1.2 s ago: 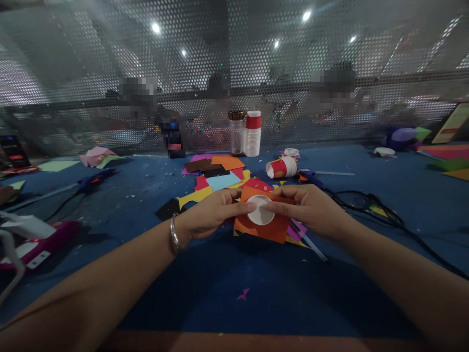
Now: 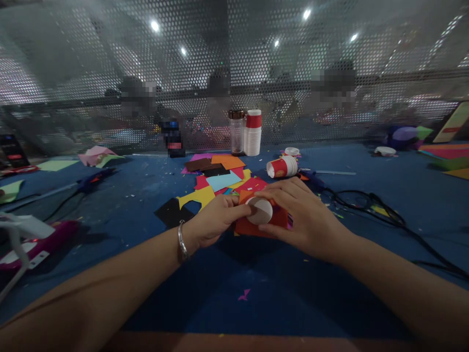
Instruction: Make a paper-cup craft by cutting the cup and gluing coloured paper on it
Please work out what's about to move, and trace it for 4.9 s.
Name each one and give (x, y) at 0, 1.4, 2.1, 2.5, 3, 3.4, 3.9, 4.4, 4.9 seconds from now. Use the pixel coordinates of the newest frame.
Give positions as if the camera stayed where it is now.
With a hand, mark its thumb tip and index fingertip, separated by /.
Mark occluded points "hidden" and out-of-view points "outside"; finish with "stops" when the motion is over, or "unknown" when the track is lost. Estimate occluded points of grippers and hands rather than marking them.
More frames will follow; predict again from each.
cut paper cup with white base: (259, 210) (259, 211) (258, 212) (257, 214) (237, 192) (246, 220) (247, 234) (243, 232) (243, 233)
orange paper sheet: (264, 225) (265, 232) (265, 232) (265, 233) (250, 205) (254, 245) (249, 261) (245, 256) (245, 256)
left hand: (258, 210)/(256, 215) (254, 189)/(265, 205) (267, 226)/(272, 214) (265, 228)/(266, 221) (245, 200)/(249, 190) (252, 231)/(254, 220) (242, 247)/(256, 237) (241, 238)/(248, 220) (241, 237)/(248, 227)
right hand: (260, 224)/(255, 199) (261, 226)/(256, 203) (259, 228)/(253, 203) (265, 213)/(258, 200) (292, 185)/(293, 192) (283, 195)/(286, 205) (280, 204)/(280, 209) stops

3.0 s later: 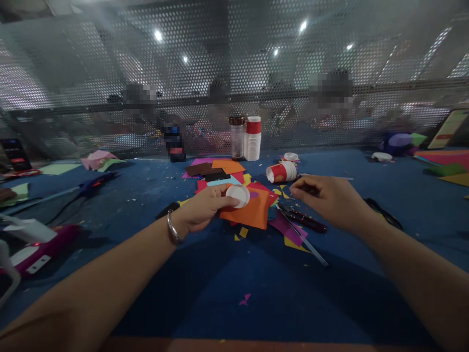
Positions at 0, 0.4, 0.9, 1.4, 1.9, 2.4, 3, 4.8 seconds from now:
cut paper cup with white base: (237, 197) (246, 225) (248, 239) (243, 236) stops
orange paper sheet: (250, 209) (255, 250) (249, 266) (246, 262) stops
left hand: (245, 205)/(249, 195) (252, 235)/(254, 225) (242, 251)/(256, 241) (242, 243)/(248, 225) (242, 241)/(249, 232) (240, 241)/(248, 229) (235, 219)/(243, 216) (227, 216)/(231, 211)
right hand: (291, 190)/(292, 197) (282, 200)/(286, 210) (280, 209)/(280, 213) (279, 210)/(279, 214) (280, 210)/(279, 215) (287, 201)/(289, 206) (306, 188)/(310, 195) (332, 186)/(337, 194)

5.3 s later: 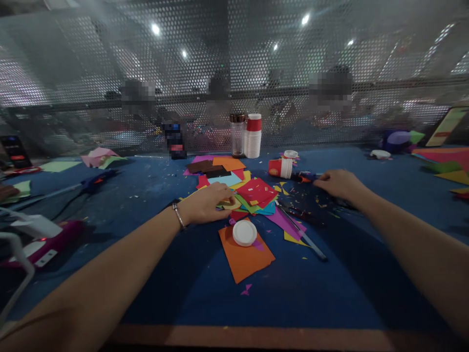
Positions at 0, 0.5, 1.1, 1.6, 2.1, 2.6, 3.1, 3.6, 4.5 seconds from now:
blue hot glue gun: (315, 174) (322, 170) (312, 171) (292, 194) (289, 197) (290, 197) (291, 198) (296, 202) (307, 214)
left hand: (230, 212)/(232, 208) (230, 212)/(233, 210) (244, 244)/(243, 218) (252, 243)/(239, 220) (250, 244)/(241, 225) (251, 242)/(241, 226) stops

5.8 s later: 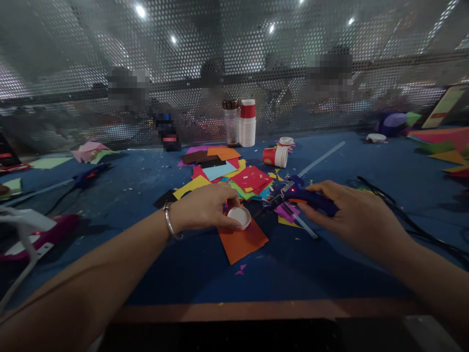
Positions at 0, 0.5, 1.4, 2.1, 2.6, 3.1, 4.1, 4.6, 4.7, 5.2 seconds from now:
cut paper cup with white base: (239, 218) (239, 218) (239, 218) (239, 218) (231, 227) (239, 226) stops
orange paper sheet: (242, 239) (242, 239) (242, 239) (242, 239) (222, 244) (227, 239) (233, 248) stops
blue hot glue gun: (297, 193) (297, 189) (293, 180) (293, 181) (294, 182) (292, 184) (284, 193) (284, 192) (284, 192) (287, 195)
left hand: (243, 228)/(235, 215) (243, 228)/(237, 210) (235, 257)/(242, 251) (221, 220)/(218, 217) (221, 211)/(223, 215) (232, 201)/(236, 202) (241, 237)/(233, 228) stops
right hand: (299, 201)/(305, 196) (298, 195)/(307, 192) (293, 188)/(300, 186) (293, 189)/(301, 186) (294, 189)/(302, 187) (294, 191)/(301, 186) (286, 204)/(290, 196) (287, 204)/(290, 196) (288, 204)/(289, 196) (291, 206)/(294, 198)

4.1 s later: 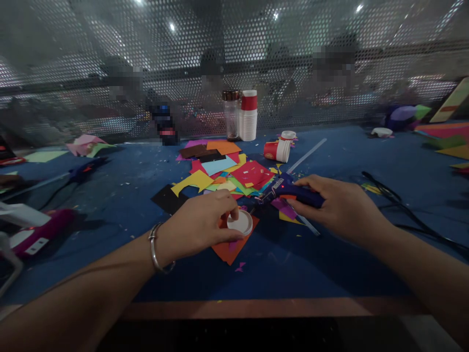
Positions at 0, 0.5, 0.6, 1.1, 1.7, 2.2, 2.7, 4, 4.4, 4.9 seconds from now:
cut paper cup with white base: (240, 224) (240, 224) (240, 224) (240, 224) (240, 223) (239, 224) (248, 240) (248, 242) (248, 242) (246, 235)
orange paper sheet: (232, 244) (232, 244) (232, 244) (232, 244) (232, 244) (228, 236) (237, 242) (236, 239) (236, 239) (237, 227)
blue hot glue gun: (286, 189) (285, 188) (286, 188) (289, 191) (299, 189) (300, 170) (294, 172) (289, 181) stops
left hand: (241, 234)/(232, 225) (241, 235)/(231, 224) (241, 235)/(230, 224) (241, 235)/(229, 224) (242, 235)/(232, 222) (219, 233)/(207, 226) (222, 237)/(227, 223) (218, 225)/(215, 222) (220, 221)/(218, 218) (227, 210)/(226, 208)
right hand: (288, 200)/(291, 192) (289, 200)/(291, 192) (289, 200)/(291, 192) (293, 202)/(295, 194) (300, 200)/(304, 192) (300, 176)/(305, 175) (295, 180)/(300, 178) (291, 190)/(295, 185) stops

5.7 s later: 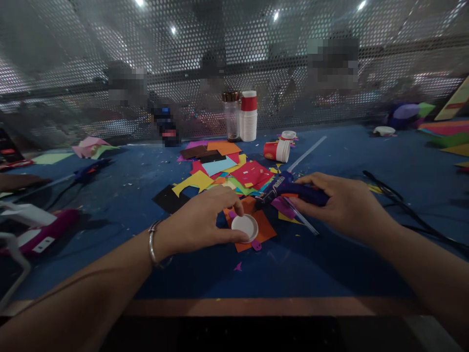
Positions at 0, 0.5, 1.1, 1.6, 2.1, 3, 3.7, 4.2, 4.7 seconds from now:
blue hot glue gun: (287, 187) (286, 187) (286, 188) (291, 190) (296, 195) (302, 201) (305, 204) (308, 201) (312, 194)
left hand: (249, 237)/(240, 219) (247, 242)/(238, 225) (249, 245)/(249, 225) (249, 244)/(247, 225) (247, 243)/(246, 225) (247, 243)/(246, 225) (246, 243)/(245, 224) (247, 242)/(249, 217) (250, 245)/(241, 201)
right hand: (290, 198)/(294, 190) (289, 200)/(292, 190) (290, 200)/(293, 192) (294, 203)/(298, 195) (302, 207)/(303, 197) (309, 215)/(309, 204) (315, 220)/(314, 207) (314, 215)/(320, 205) (318, 204)/(322, 197)

